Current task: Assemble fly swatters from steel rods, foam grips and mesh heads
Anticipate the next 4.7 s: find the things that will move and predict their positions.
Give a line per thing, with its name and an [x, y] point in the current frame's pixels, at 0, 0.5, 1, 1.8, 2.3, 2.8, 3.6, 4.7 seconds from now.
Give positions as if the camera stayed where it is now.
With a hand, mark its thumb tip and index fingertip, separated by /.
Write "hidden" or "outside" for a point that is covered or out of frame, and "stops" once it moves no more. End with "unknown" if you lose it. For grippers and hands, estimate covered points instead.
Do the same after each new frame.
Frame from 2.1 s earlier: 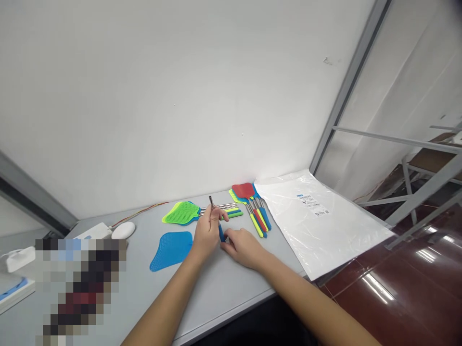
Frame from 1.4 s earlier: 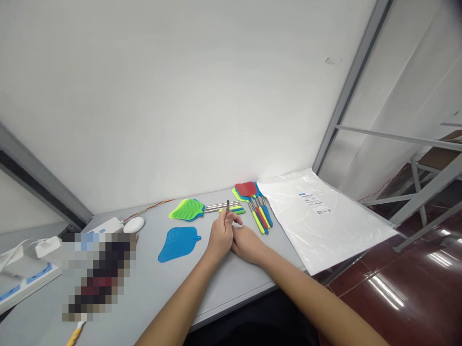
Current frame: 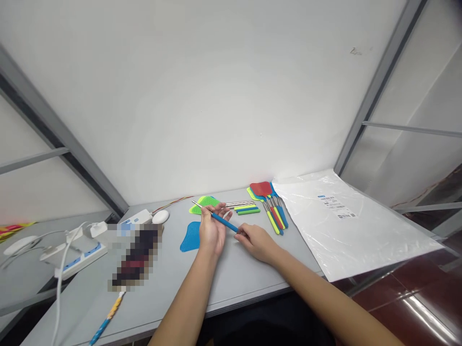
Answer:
telescopic steel rod with blue grip: [217, 218] [227, 222] [224, 223] [239, 219] [236, 219] [233, 220] [232, 221] [237, 223]
left hand: [204, 206]/[214, 209] [213, 207]/[222, 211] [207, 208]/[216, 211] [225, 209]/[232, 214] [219, 208]/[229, 211] [217, 207]/[226, 212] [226, 209]/[237, 216] [238, 218]/[244, 223]
right hand: [238, 235]/[240, 237] [240, 238]/[246, 246] [239, 239]/[244, 244] [258, 218]/[262, 233] [249, 225]/[255, 233] [244, 230]/[256, 240] [239, 241]/[242, 241] [238, 241]/[242, 242]

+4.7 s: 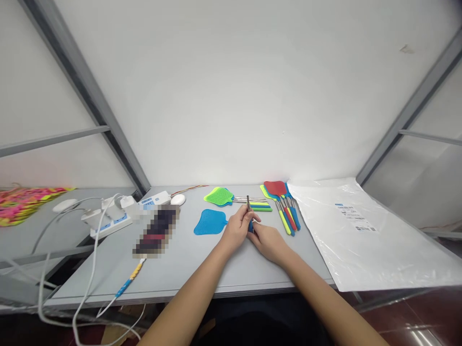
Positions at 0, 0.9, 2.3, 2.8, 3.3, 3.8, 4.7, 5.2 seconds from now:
blue mesh swatter head: [210, 222] [210, 222] [216, 221] [223, 229] [223, 227] [222, 227] [222, 228] [219, 230]
telescopic steel rod with blue grip: [250, 216] [250, 215] hidden [261, 242] stops
left hand: [253, 211]/[258, 217] [227, 206]/[228, 211] [225, 227]/[220, 211] [231, 237]/[232, 223] [230, 237]/[232, 223] [229, 236]/[229, 220] [229, 235]/[232, 220] [216, 217]/[212, 208]
right hand: [249, 233]/[252, 235] [262, 220]/[261, 218] unknown

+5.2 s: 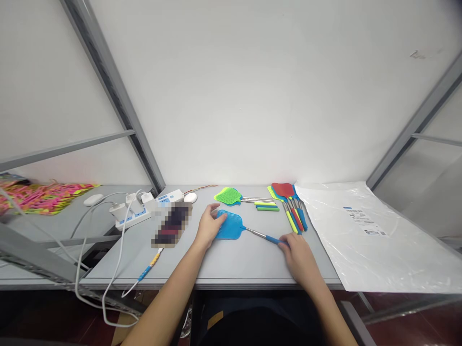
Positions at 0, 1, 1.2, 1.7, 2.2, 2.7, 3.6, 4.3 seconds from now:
blue mesh swatter head: [229, 226] [223, 230] [225, 231] [232, 231] [241, 203] [242, 202] [237, 200] [219, 202]
telescopic steel rod with blue grip: [268, 238] [267, 241] [269, 244] [274, 243] [275, 235] [273, 236] [265, 233] [253, 229]
left hand: [227, 214]/[222, 205] [231, 219]/[228, 215] [234, 221]/[230, 219] [241, 221]/[235, 218] [241, 201]/[249, 203] [253, 205]/[259, 207] [253, 210]/[260, 217] [230, 206]/[237, 204]
right hand: [282, 242]/[281, 243] [282, 244]/[280, 249] [277, 248]/[279, 250] [280, 246]/[280, 248] [282, 244]/[280, 245] [278, 243]/[272, 243] [270, 241]/[268, 244] [261, 234]/[262, 242]

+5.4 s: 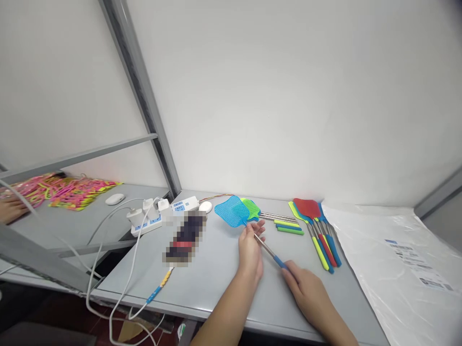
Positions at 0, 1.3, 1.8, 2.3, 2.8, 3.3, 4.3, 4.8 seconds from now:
blue mesh swatter head: [232, 211] [227, 244] [222, 240] [231, 236] [228, 246] [226, 235] [197, 222] [196, 218]
telescopic steel rod with blue grip: [276, 259] [295, 274] [289, 272] [291, 280] [294, 281] [311, 291] [298, 285] [288, 275]
left hand: [252, 222]/[256, 227] [260, 253]/[267, 252] [256, 251]/[258, 249] [267, 256]/[271, 255] [255, 256]/[261, 255] [258, 253]/[262, 249] [256, 254]/[261, 254] [275, 261]/[281, 263]
right hand: [284, 270]/[286, 279] [309, 277]/[308, 278] [306, 278]/[304, 278] [282, 271]/[277, 269] [281, 273]/[280, 278] [312, 291]/[307, 292] [321, 303]/[319, 307] [315, 291]/[309, 285]

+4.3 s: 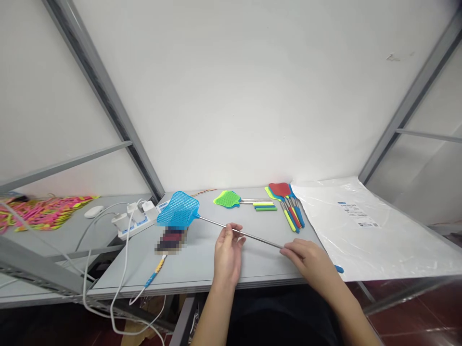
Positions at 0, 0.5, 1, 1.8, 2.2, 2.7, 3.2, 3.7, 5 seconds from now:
blue mesh swatter head: [179, 210] [178, 209] [165, 212] [176, 212] [168, 211] [158, 209] [155, 208] [137, 206] [140, 192]
telescopic steel rod with blue grip: [266, 242] [260, 239] [255, 235] [268, 240] [264, 238] [263, 237] [264, 242] [254, 236] [242, 218]
left hand: [232, 226]/[236, 227] [248, 230]/[254, 231] [243, 229]/[248, 230] [250, 232]/[257, 232] [242, 228]/[248, 230] [230, 225]/[236, 225] [260, 236]/[269, 238] [237, 228]/[244, 229] [249, 216]/[253, 217]
right hand: [283, 250]/[283, 256] [280, 245]/[277, 244] [280, 242]/[275, 241] [282, 245]/[280, 246] [283, 245]/[280, 246] [288, 243]/[286, 245] [281, 247]/[276, 247] [288, 246]/[284, 245] [292, 232]/[290, 231]

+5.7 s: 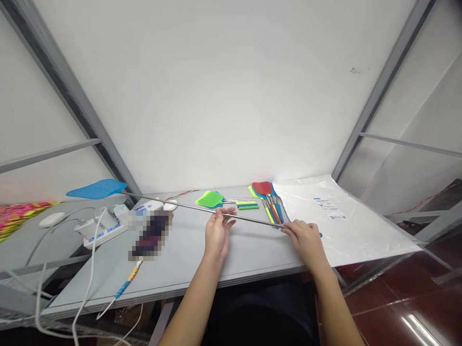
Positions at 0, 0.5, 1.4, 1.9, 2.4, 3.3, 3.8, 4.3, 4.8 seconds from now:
blue mesh swatter head: [98, 189] [122, 181] [129, 217] [122, 224] [118, 223] [123, 216] [147, 216] [168, 216] [186, 216]
telescopic steel rod with blue grip: [224, 214] [233, 214] [250, 223] [253, 222] [256, 223] [251, 221] [269, 227] [292, 226] [316, 230]
left hand: [222, 210]/[228, 213] [232, 210]/[239, 211] [218, 220]/[225, 220] [217, 219]/[225, 220] [216, 219]/[222, 220] [204, 217]/[207, 215] [194, 217]/[199, 215] [208, 217]/[213, 215] [204, 216]/[207, 214]
right hand: [285, 228]/[284, 227] [278, 228]/[275, 227] [288, 228]/[287, 220] [273, 233]/[276, 215] [279, 223]/[275, 218] [277, 220]/[275, 220] [297, 226]/[292, 227] [279, 222]/[274, 224] [276, 223]/[271, 224]

